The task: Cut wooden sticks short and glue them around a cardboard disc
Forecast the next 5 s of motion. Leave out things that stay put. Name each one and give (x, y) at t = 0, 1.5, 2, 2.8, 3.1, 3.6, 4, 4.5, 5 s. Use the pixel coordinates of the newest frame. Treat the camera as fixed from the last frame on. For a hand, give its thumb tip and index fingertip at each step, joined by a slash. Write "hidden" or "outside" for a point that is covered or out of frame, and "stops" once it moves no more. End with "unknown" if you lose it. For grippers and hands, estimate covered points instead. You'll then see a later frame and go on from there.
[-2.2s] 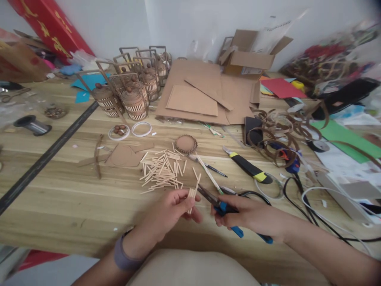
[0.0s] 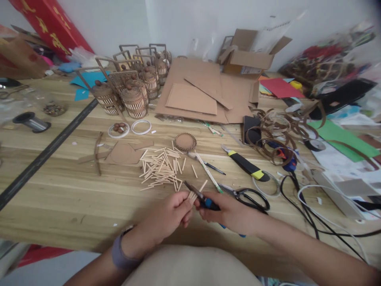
blue and black pliers: (208, 203) (189, 200) (194, 192) (216, 175) (218, 174) (210, 174) (228, 169) (208, 177) (197, 203)
small bunch of short wooden sticks: (193, 197) (182, 208) (176, 205) (177, 184) (178, 180) (172, 177) stops
green-printed clear chopstick wrapper: (212, 178) (212, 178) (212, 178) (218, 185) (210, 182) (198, 180) (208, 187) (197, 194) (235, 207)
wooden chopstick: (210, 176) (210, 176) (210, 176) (216, 182) (209, 180) (198, 178) (209, 186) (198, 186) (186, 196)
wooden chopstick: (211, 176) (211, 176) (211, 176) (217, 182) (210, 180) (199, 178) (209, 186) (199, 186) (187, 195)
left hand: (196, 196)/(193, 210) (191, 201)/(192, 203) (185, 195)/(184, 207) (169, 189)/(185, 183) (177, 190)/(189, 186) (197, 197)/(197, 208) (199, 204)/(197, 219) (195, 193)/(195, 206) (168, 167)/(171, 174)
right hand: (203, 214)/(201, 213) (190, 208)/(187, 203) (193, 201)/(189, 185) (212, 179)/(211, 177) (207, 176)/(209, 178) (199, 172)/(201, 174) (219, 160)/(219, 169) (198, 173)/(198, 179) (192, 205)/(194, 211)

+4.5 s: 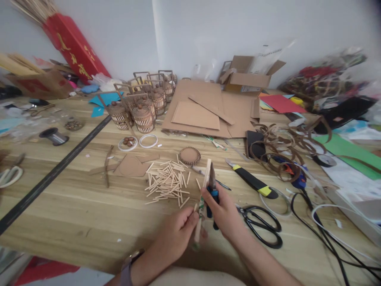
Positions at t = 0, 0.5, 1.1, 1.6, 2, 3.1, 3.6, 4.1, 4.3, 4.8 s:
blue and black pliers: (213, 192) (202, 219) (299, 204) (339, 172) (208, 218) (215, 191) (207, 202) (203, 217) (202, 216) (221, 220)
green-printed clear chopstick wrapper: (202, 209) (239, 224) (284, 243) (298, 196) stops
wooden chopstick: (202, 200) (191, 210) (159, 196) (184, 208) (199, 211) (208, 176) (187, 178) (186, 175) (185, 173) (200, 182)
wooden chopstick: (204, 200) (191, 209) (159, 196) (184, 208) (199, 213) (218, 188) stops
short wooden measuring sticks: hidden hidden hidden hidden hidden (201, 204) (190, 199) (191, 202) (191, 201) (193, 210)
left hand: (200, 209)/(200, 223) (174, 181)/(176, 188) (136, 176)/(139, 174) (161, 175)/(162, 177) (184, 174)/(183, 181) (208, 203)/(210, 211) (197, 194)/(198, 202) (197, 199)/(197, 209) (196, 200)/(199, 208) (199, 208)/(201, 215)
right hand: (202, 188)/(203, 194) (197, 222)/(199, 228) (282, 200)/(289, 208) (314, 173)/(319, 176) (200, 222)/(206, 228) (203, 188)/(206, 191) (195, 209)/(197, 194) (194, 220)/(193, 217) (201, 231)/(194, 222) (222, 240)/(216, 233)

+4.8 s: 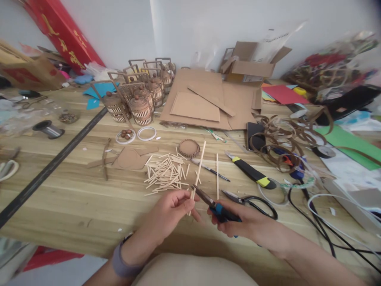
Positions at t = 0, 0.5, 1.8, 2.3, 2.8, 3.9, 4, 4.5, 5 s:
blue and black pliers: (219, 210) (215, 211) (215, 215) (213, 215) (211, 212) (201, 185) (198, 185) (207, 189) (201, 193)
wooden chopstick: (199, 173) (208, 184) (211, 185) (211, 185) (209, 184) (212, 183) (212, 182) (207, 187) (205, 188)
short wooden measuring sticks: (192, 200) (197, 211) (197, 214) (196, 211) (195, 208) hidden hidden (186, 194) (193, 200)
left hand: (197, 198)/(199, 205) (206, 209)/(211, 221) (204, 212)/(208, 229) (201, 208)/(204, 227) (199, 206)/(201, 222) (181, 198)/(185, 198) (181, 197)/(184, 200) (194, 190)/(192, 201) (204, 199)/(199, 211)
right hand: (220, 227)/(214, 222) (219, 232)/(208, 223) (220, 231)/(211, 227) (218, 238)/(207, 228) (210, 231)/(205, 225) (200, 188)/(201, 186) (199, 188)/(200, 187) (201, 193)/(203, 194) (202, 201)/(192, 192)

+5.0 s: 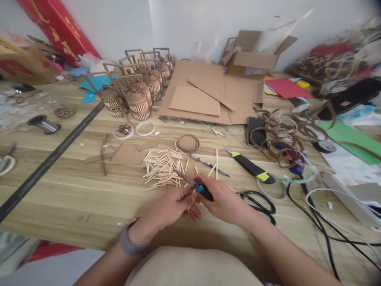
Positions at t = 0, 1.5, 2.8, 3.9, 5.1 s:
blue and black pliers: (200, 188) (214, 174) (210, 171) (214, 181) (215, 194)
wooden chopstick: (204, 183) (188, 161) (190, 165) (189, 164) (204, 173)
short wooden measuring sticks: (192, 195) (186, 173) (187, 176) (186, 175) (195, 191)
left hand: (203, 194)/(198, 206) (193, 166)/(193, 172) (196, 172)/(195, 182) (194, 172)/(194, 178) (204, 187)/(204, 198)
right hand: (201, 196)/(191, 188) (201, 174)/(201, 176) (198, 172)/(200, 172) (205, 189)/(206, 188) (223, 213)/(211, 207)

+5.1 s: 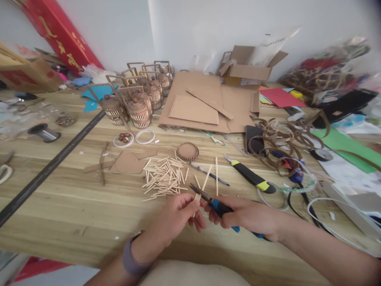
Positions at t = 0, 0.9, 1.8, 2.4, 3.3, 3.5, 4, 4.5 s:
blue and black pliers: (216, 206) (213, 207) (213, 209) (212, 211) (206, 191) (203, 189) (217, 188) (205, 197)
wooden chopstick: (205, 184) (207, 186) (206, 187) (207, 190) (202, 190) (198, 191) (207, 194) (196, 203)
short wooden measuring sticks: (196, 202) (197, 206) (195, 206) (195, 206) (191, 199) (188, 197) (181, 192) (193, 202)
left hand: (204, 198)/(205, 210) (204, 202)/(206, 218) (204, 205)/(203, 219) (202, 202)/(202, 218) (188, 201)/(192, 208) (183, 200)/(192, 196) (190, 193)/(188, 205) (203, 200)/(198, 212)
right hand: (225, 226)/(212, 219) (224, 230)/(210, 222) (218, 229)/(208, 222) (220, 233)/(210, 226) (204, 193)/(201, 186) (200, 191)/(201, 188) (202, 193)/(205, 196) (201, 203)/(189, 192)

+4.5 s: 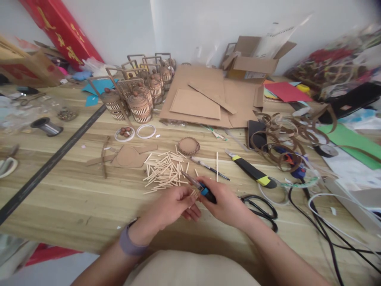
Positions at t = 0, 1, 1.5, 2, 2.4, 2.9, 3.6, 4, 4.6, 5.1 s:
blue and black pliers: (205, 191) (202, 192) (224, 210) (213, 210) (213, 209) (209, 208) (212, 211) (228, 189) (203, 188) (212, 197)
wooden chopstick: (196, 195) (191, 192) (195, 194) (201, 197) (201, 198) (199, 196) (201, 199) (191, 191) (192, 192) (199, 204)
short wooden measuring sticks: (193, 195) (188, 192) (190, 203) (194, 209) (194, 208) (192, 203) (194, 205) (184, 196) stops
left hand: (203, 192)/(198, 204) (198, 188)/(198, 194) (199, 200)/(201, 204) (207, 206)/(208, 218) (206, 205)/(205, 220) (201, 204)/(198, 221) (202, 205)/(201, 219) (188, 198)/(187, 212) (183, 199)/(190, 201) (194, 192)/(192, 199)
right hand: (201, 196)/(189, 185) (191, 202)/(192, 181) (222, 227)/(213, 219) (213, 227)/(203, 221) (214, 229)/(205, 222) (212, 227)/(204, 220) (215, 230)/(205, 225) (218, 194)/(214, 189) (200, 190)/(201, 192) (203, 199)/(206, 201)

